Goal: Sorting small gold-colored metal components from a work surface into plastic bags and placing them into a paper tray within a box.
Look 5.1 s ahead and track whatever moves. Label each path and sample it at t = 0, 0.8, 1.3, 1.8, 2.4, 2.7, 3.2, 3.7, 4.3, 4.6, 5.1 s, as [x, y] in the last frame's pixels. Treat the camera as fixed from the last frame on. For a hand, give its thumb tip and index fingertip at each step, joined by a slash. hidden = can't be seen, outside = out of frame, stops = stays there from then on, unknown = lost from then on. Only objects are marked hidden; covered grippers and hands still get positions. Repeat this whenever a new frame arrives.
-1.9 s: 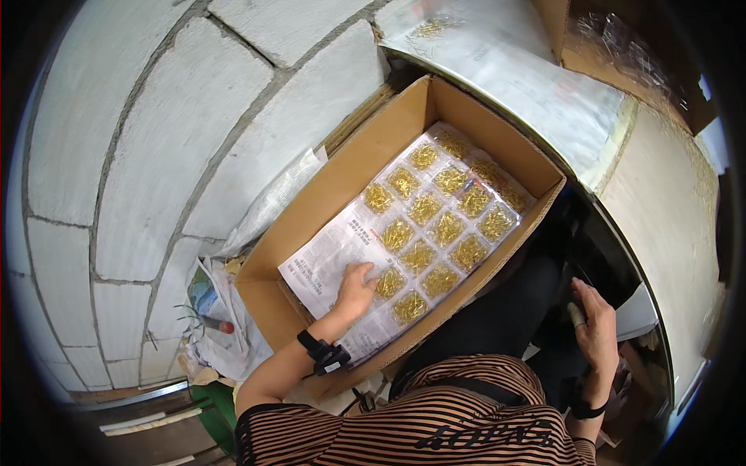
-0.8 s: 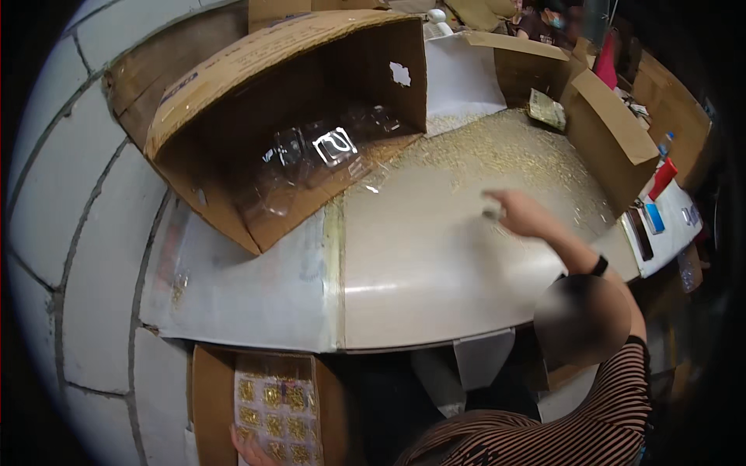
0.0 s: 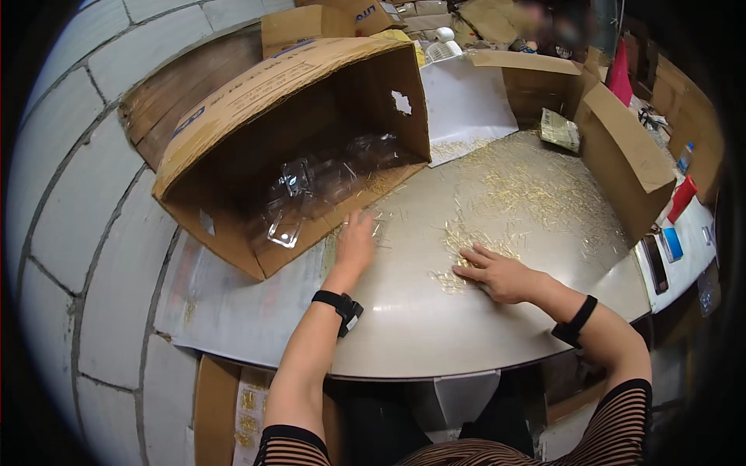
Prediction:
clear plastic container: [371, 230] [331, 253] [414, 396] [436, 434] [457, 429] [459, 425] [442, 439] [427, 449] [440, 448] stops
bunch of gold metal pins: [472, 250] [501, 277] [513, 306] [503, 292] [475, 410] [460, 421] [440, 442] [424, 452] [440, 453] stops
left hand: [366, 235]/[370, 214] [334, 236]/[331, 230] [386, 360]/[411, 348] [416, 414]/[436, 419] [440, 403]/[463, 405] [444, 403]/[465, 404] [433, 412]/[449, 418] [413, 419]/[432, 419] [429, 432]/[440, 426] stops
right hand: [485, 282]/[458, 268] [484, 307]/[487, 276] [431, 361]/[435, 355] [487, 325]/[497, 297] [514, 409]/[503, 392] [517, 418]/[505, 404] [455, 445]/[443, 435] [436, 456]/[432, 434] [461, 423]/[460, 419] [456, 432]/[451, 428] [449, 426]/[447, 424]

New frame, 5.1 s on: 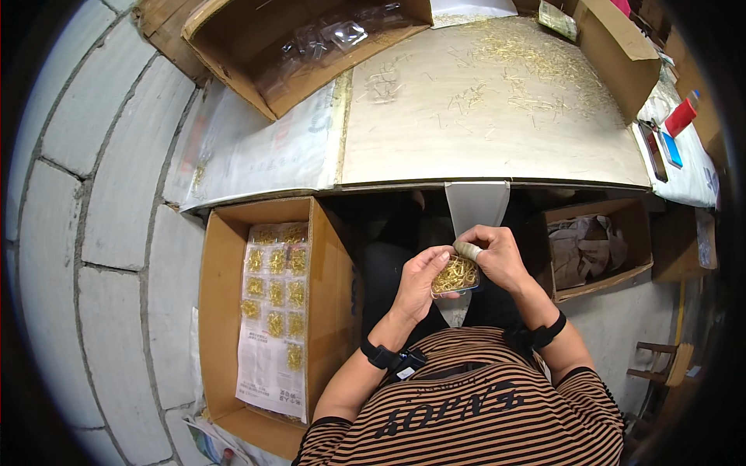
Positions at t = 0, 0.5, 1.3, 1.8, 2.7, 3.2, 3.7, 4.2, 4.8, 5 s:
clear plastic container: [455, 274] [447, 265] [441, 267] [432, 280] [465, 274] [453, 284] [447, 268] [442, 271] stops
bunch of gold metal pins: [455, 274] [446, 265] [436, 274] [432, 277] [473, 264] [454, 284] [449, 267] [442, 270] stops
left hand: [441, 251]/[455, 250] [423, 241]/[449, 237] [415, 239]/[439, 239] [421, 266]/[430, 265] [453, 245]/[470, 251] [436, 257]/[456, 269] [429, 252]/[443, 249] stops
right hand: [462, 248]/[460, 247] [456, 266]/[450, 235] [436, 285]/[433, 240] [462, 118]/[457, 95] [488, 240]/[481, 216] [479, 281]/[473, 263] [482, 272]/[484, 241] [453, 282]/[446, 245] [445, 291]/[438, 247] [448, 287]/[437, 247]

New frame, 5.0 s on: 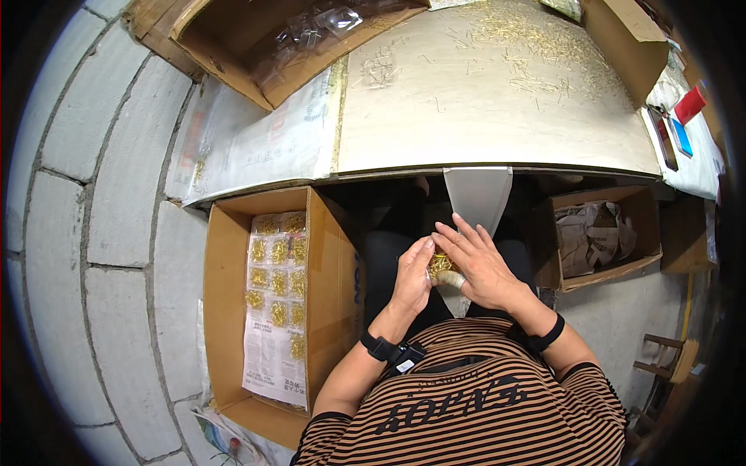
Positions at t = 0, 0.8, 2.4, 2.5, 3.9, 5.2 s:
clear plastic container: [441, 264] [421, 253] [272, 347] [276, 346] hidden [256, 299]
clear plastic container: hidden [339, 20] [339, 20] [339, 20] [352, 127] [469, 253]
bunch of gold metal pins: [439, 264] [421, 252] [272, 347] [276, 346] hidden [256, 299]
bunch of gold metal pins: hidden hidden hidden hidden [426, 79] [478, 187]
left hand: [429, 241]/[444, 237] [394, 230]/[418, 227] [259, 346]/[264, 340] [264, 350]/[267, 345] [341, 116]/[342, 114] [454, 230]/[474, 236]
right hand: [448, 277]/[436, 236] [439, 267]/[425, 230] [401, 256]/[371, 246] [402, 257]/[372, 248] [422, 68]/[428, 65] [511, 195]/[504, 158]

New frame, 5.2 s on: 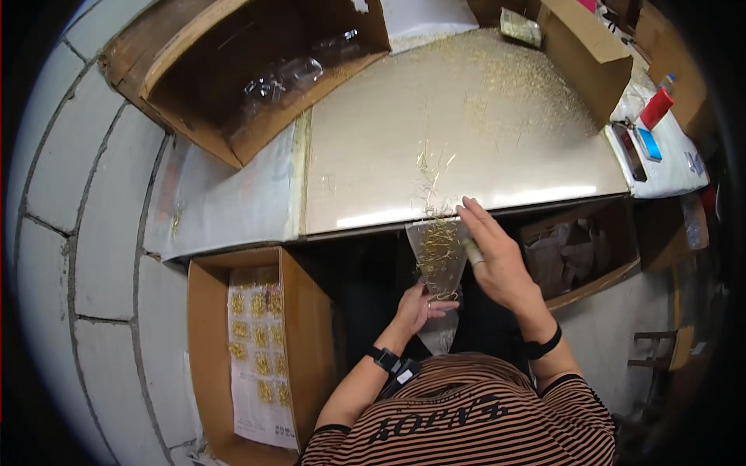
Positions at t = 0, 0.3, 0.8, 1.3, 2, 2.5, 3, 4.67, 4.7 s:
clear plastic container: [441, 296] [443, 298] [440, 316] [432, 330] [436, 319] [429, 319] [417, 321] [448, 327] [452, 327]
bunch of gold metal pins: [438, 242] [444, 296] [431, 313] [426, 320] [428, 309] [424, 308] [418, 310] [432, 321] [434, 321]
left hand: [423, 277]/[444, 280] [424, 278]/[445, 281] [417, 292]/[436, 296] [420, 297]/[429, 296] [420, 289]/[428, 285] [415, 290]/[424, 281] [405, 289]/[416, 285] [421, 295]/[437, 304] [423, 295]/[438, 303]
right hand: [472, 245]/[462, 211] [490, 286]/[476, 267] [442, 330]/[431, 308] [442, 311]/[437, 289] [447, 315]/[443, 284] [437, 323]/[430, 295] [427, 316]/[415, 279] [463, 303]/[458, 289] [458, 300]/[453, 288]

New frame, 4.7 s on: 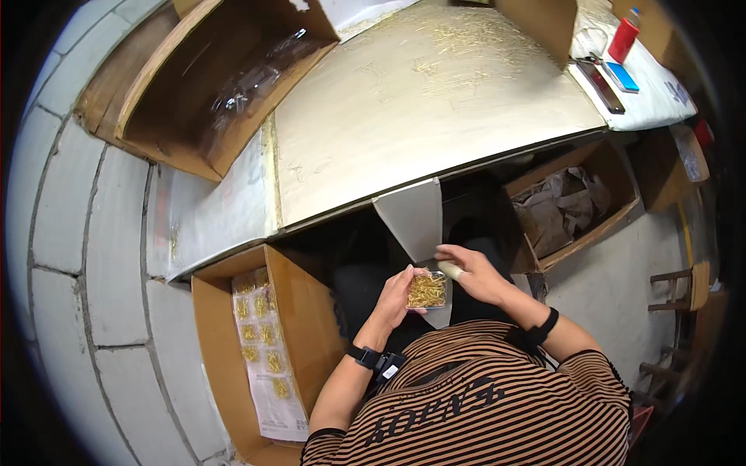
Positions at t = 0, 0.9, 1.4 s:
clear plastic container: [428, 291] [443, 249] [419, 266]
bunch of gold metal pins: [427, 291] [419, 281] [414, 274]
left hand: [410, 267]/[428, 273] [420, 230]/[440, 233] [405, 248]/[417, 237]
right hand: [444, 265]/[438, 254] [440, 281]/[436, 248] [423, 289]/[419, 251]

